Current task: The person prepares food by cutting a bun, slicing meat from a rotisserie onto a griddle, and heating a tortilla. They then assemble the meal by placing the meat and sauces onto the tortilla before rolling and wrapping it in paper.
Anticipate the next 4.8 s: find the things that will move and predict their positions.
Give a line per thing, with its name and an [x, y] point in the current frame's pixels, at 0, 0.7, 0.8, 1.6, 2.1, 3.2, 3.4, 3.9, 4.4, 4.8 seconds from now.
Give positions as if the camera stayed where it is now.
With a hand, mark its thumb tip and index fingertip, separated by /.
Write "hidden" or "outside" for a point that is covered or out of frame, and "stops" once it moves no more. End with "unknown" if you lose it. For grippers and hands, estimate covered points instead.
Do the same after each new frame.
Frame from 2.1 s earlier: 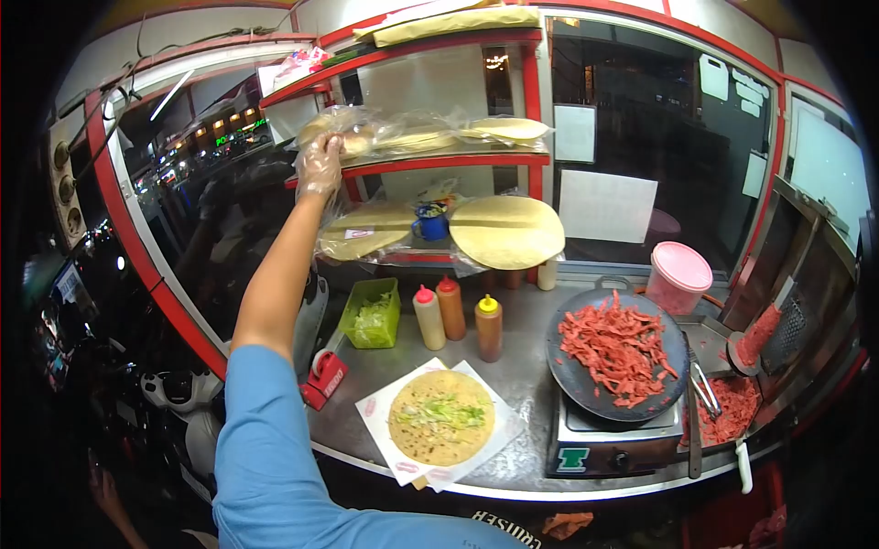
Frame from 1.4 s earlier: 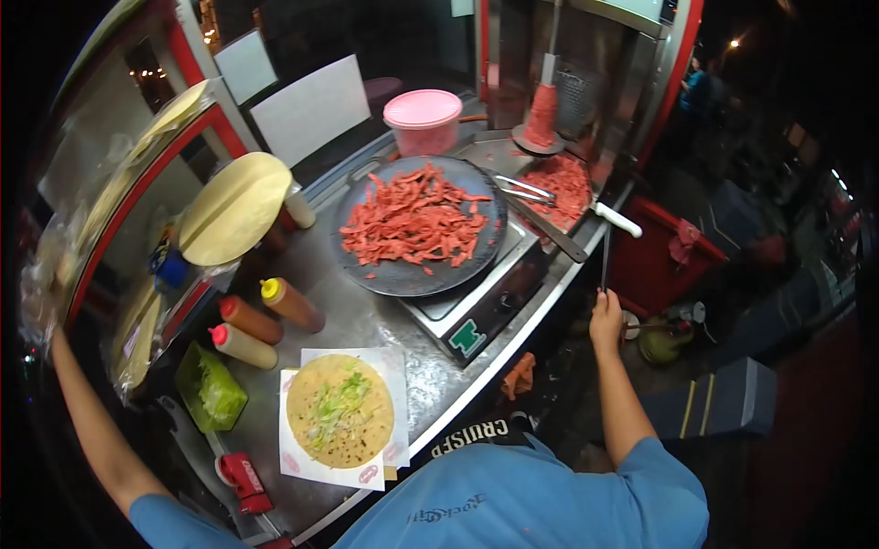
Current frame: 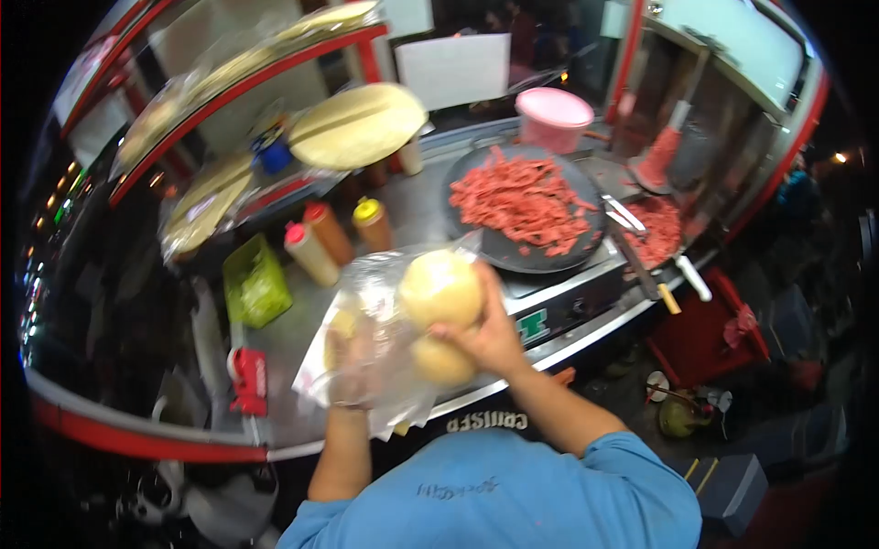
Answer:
clear plastic bag with bun: [429, 295] [452, 281] [445, 284] [418, 287] [430, 294] [444, 312] [443, 314] [444, 309] [433, 295] [404, 303]
round burger bun: [442, 360] [444, 342] [440, 344] [420, 343] [442, 355] [436, 370] [436, 371] [437, 368] [432, 355] [420, 366]
left hand: [333, 317]/[372, 304] [375, 350]/[360, 338] [371, 341]/[357, 329] [337, 339]/[347, 337] [324, 342]/[316, 336] [369, 359]/[360, 348] [384, 360]/[377, 350] [373, 334]/[381, 329] [370, 349]/[384, 342] [404, 372]/[388, 325]
right hand: [433, 325]/[471, 258] [449, 309]/[498, 253] [441, 313]/[491, 256] [418, 311]/[447, 262] [445, 312]/[429, 288] [436, 348]/[486, 290] [434, 351]/[487, 292] [435, 349]/[488, 284] [426, 327]/[473, 269] [406, 329]/[435, 269]

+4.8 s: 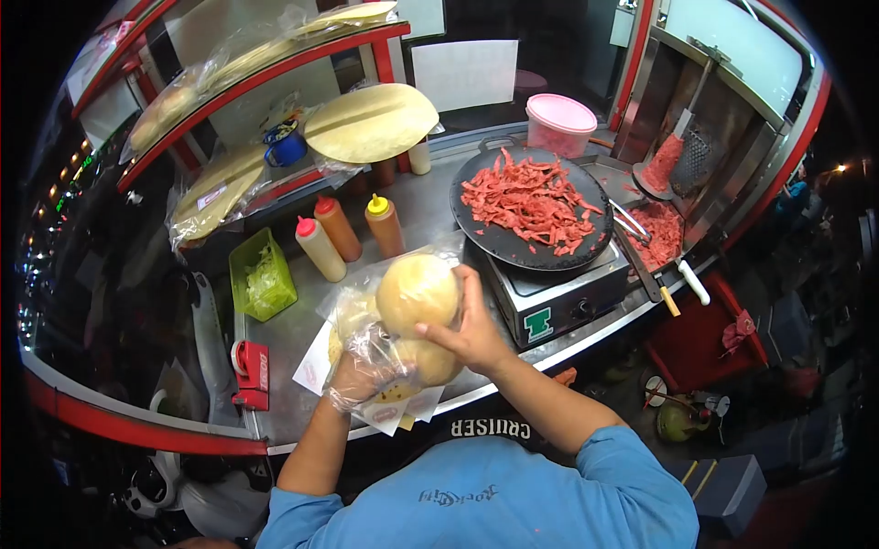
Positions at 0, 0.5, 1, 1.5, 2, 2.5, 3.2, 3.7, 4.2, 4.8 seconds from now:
clear plastic bag with bun: [415, 296] [419, 280] [457, 236] [421, 337] [398, 319] [153, 64] [160, 78] stops
round burger bun: [429, 360] [421, 345] [217, 166] [209, 179] stops
metal tongs: [629, 221] [629, 221] [629, 221] [629, 221] [629, 221] [629, 221] [626, 220] [630, 205] [673, 196] [549, 174]
long dark wooden spatula: [635, 261] [635, 261] [635, 261] [635, 261] [635, 261] [635, 261] [635, 261] [635, 261] [629, 233] [486, 194]
left hand: [414, 363]/[399, 318] [430, 343]/[411, 305] [201, 152]/[187, 164] [368, 306]/[411, 293] [389, 324]/[392, 288] [143, 51]/[155, 61] [150, 108]/[152, 85] [642, 309]/[643, 321] [654, 255]/[656, 258] [501, 288]/[484, 266]
right hand: [419, 320]/[448, 263] [432, 275]/[465, 241] [474, 240]/[502, 208] [422, 340]/[431, 300] [400, 326]/[403, 302] [405, 357]/[398, 330] [641, 226]/[644, 225] [646, 208]/[653, 217] [687, 214]/[680, 212] [576, 176]/[567, 164]

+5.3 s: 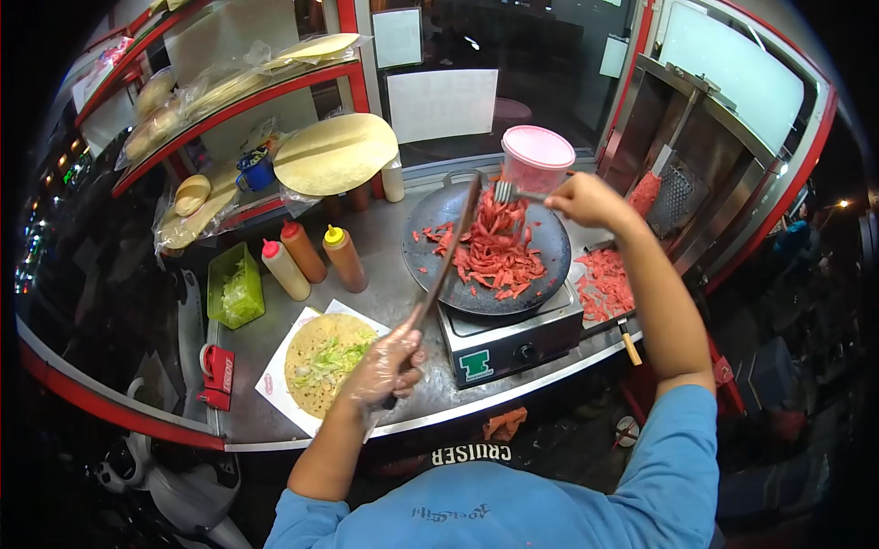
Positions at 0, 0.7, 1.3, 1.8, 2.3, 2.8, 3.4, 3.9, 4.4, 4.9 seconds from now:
metal tongs: [526, 195] [536, 205] [536, 197] [526, 205] [542, 242] [581, 260] [580, 284] [550, 245] [554, 263] [534, 259]
long dark wooden spatula: [446, 268] [450, 266] [461, 303] [464, 270] [472, 288] [438, 303] [458, 310] [469, 298] [447, 295] [443, 291]
left hand: [414, 333]/[419, 308] [428, 348]/[425, 315] [457, 411]/[443, 381] [446, 348]/[440, 321] [456, 370]/[447, 337] [437, 406]/[421, 370] [442, 417]/[432, 382] [468, 388]/[453, 355] [422, 389]/[420, 354] [411, 376]/[413, 341]
right hand: [545, 201]/[563, 208] [562, 212]/[574, 212] [548, 196]/[546, 193] [554, 208]/[565, 213] [563, 235]/[569, 257] [601, 254]/[610, 262] [580, 300]/[582, 276] [578, 238]/[587, 259] [575, 282]/[581, 261] [551, 275]/[557, 265]

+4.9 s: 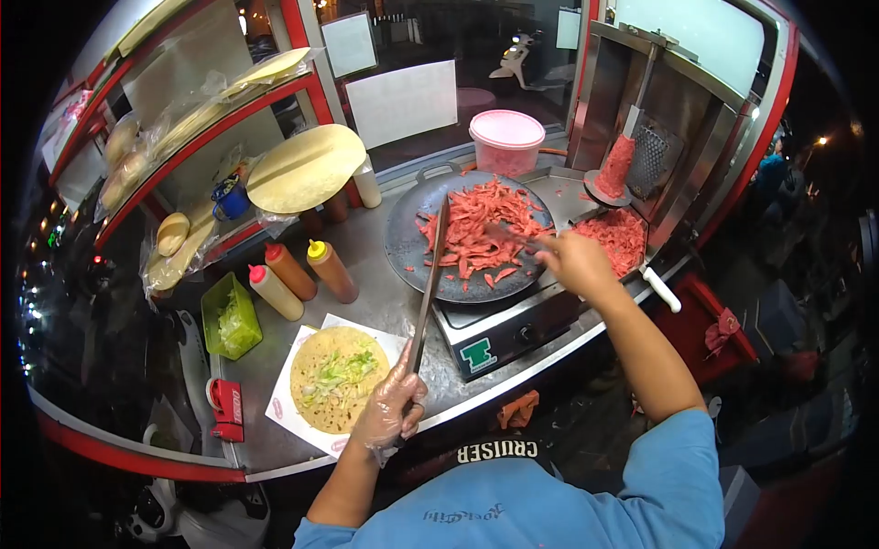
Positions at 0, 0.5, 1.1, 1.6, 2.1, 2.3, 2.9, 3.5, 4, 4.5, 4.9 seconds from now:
round burger bun: [173, 233] [173, 233] [173, 233] [173, 233] [173, 233] [171, 235] [166, 239] [337, 308] [341, 306] [316, 316] [300, 307]
long knife with white handle: [648, 273] [648, 273] [648, 273] [646, 274] [682, 352] [666, 352] [575, 346] [391, 350] [423, 387] [419, 397] [410, 398]
metal tongs: [518, 239] [542, 229] [613, 232] [617, 242] stops
long dark wooden spatula: [431, 285] [456, 284] [584, 270] [581, 261] [576, 267] stops
left hand: [413, 375]/[410, 341] [473, 381]/[449, 351] [616, 331]/[593, 308] [597, 346]/[581, 335] [177, 234]/[176, 226] unknown
right hand: [538, 252]/[542, 241] [564, 244]/[565, 235] [629, 242]/[634, 227] [655, 280]/[653, 285] [687, 370]/[689, 364] unknown

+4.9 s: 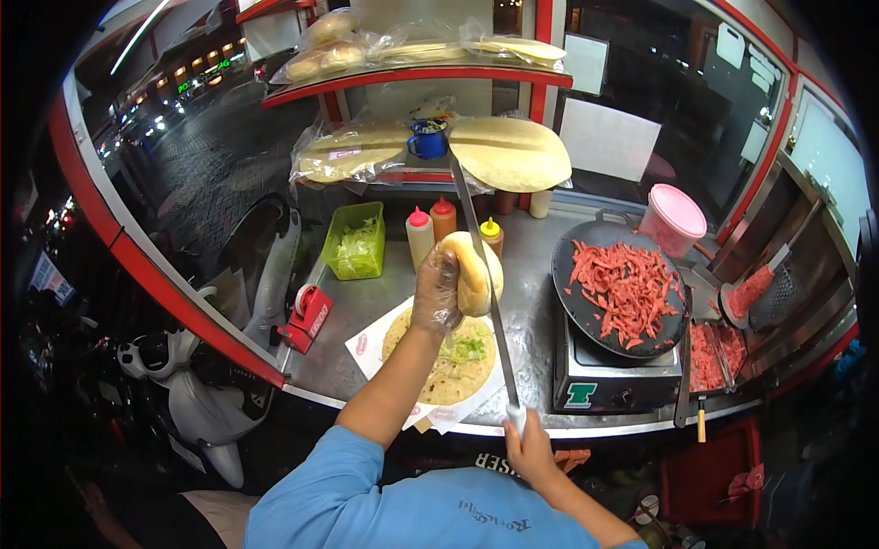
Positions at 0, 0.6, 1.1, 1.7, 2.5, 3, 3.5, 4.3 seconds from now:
round burger bun: [471, 273] [483, 276] [457, 243] [457, 255] [458, 248] [357, 134] stops
long knife with white handle: [514, 402] [516, 379] [516, 356] [553, 354] [540, 293] [618, 382] [662, 529] [714, 511]
left hand: [449, 253]/[471, 240] [459, 263]/[489, 251] [414, 221]/[473, 202] [446, 244]/[424, 234] [450, 242]/[428, 228] [353, 121]/[343, 119] [537, 457]/[544, 457] [680, 406]/[678, 401]
right hand: [506, 416]/[516, 403] [509, 399]/[520, 384] [510, 376]/[523, 360] [556, 376]/[572, 352] [542, 322]/[560, 298] [605, 403]/[627, 388] [647, 535]/[659, 537] [702, 525]/[713, 521]

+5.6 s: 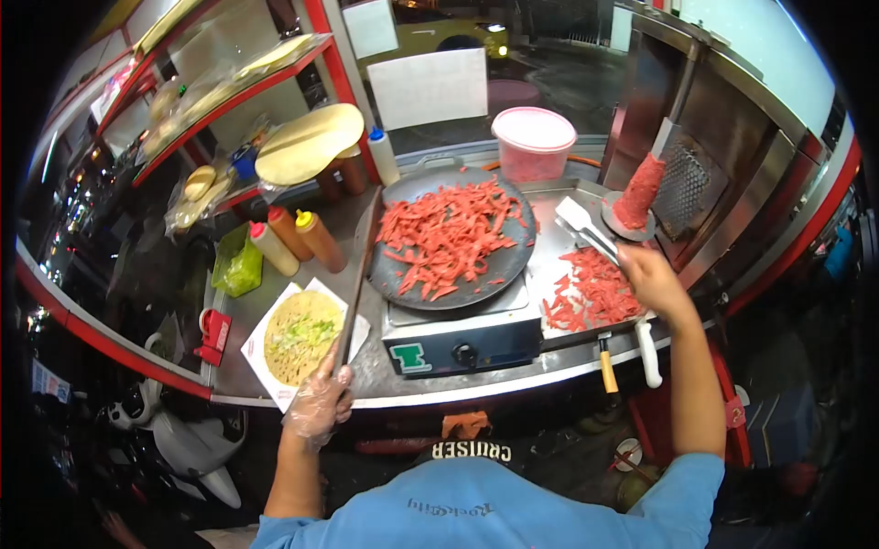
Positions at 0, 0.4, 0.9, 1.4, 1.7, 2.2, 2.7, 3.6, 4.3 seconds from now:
metal tongs: [591, 233] [470, 189] [470, 243] [489, 237] [552, 206] [593, 287] stops
long dark wooden spatula: [358, 285] [368, 267] [369, 297] [377, 298] [430, 297] [427, 287] [398, 292] [377, 291] [391, 316]
left hand: [348, 368]/[337, 338] [331, 362]/[339, 327] [341, 384]/[350, 351] [355, 398]/[353, 360] [399, 400]/[396, 362] [375, 371]/[380, 332] [352, 381]/[351, 338] [324, 375]/[331, 336] [317, 376]/[335, 341]
right hand: [617, 253]/[612, 261] [490, 194]/[506, 193] [484, 264]/[494, 250] [507, 257]/[517, 253] [566, 229]/[567, 224] [510, 337]/[525, 320] [464, 361]/[467, 356] [506, 353]/[510, 349] [520, 487]/[522, 486]

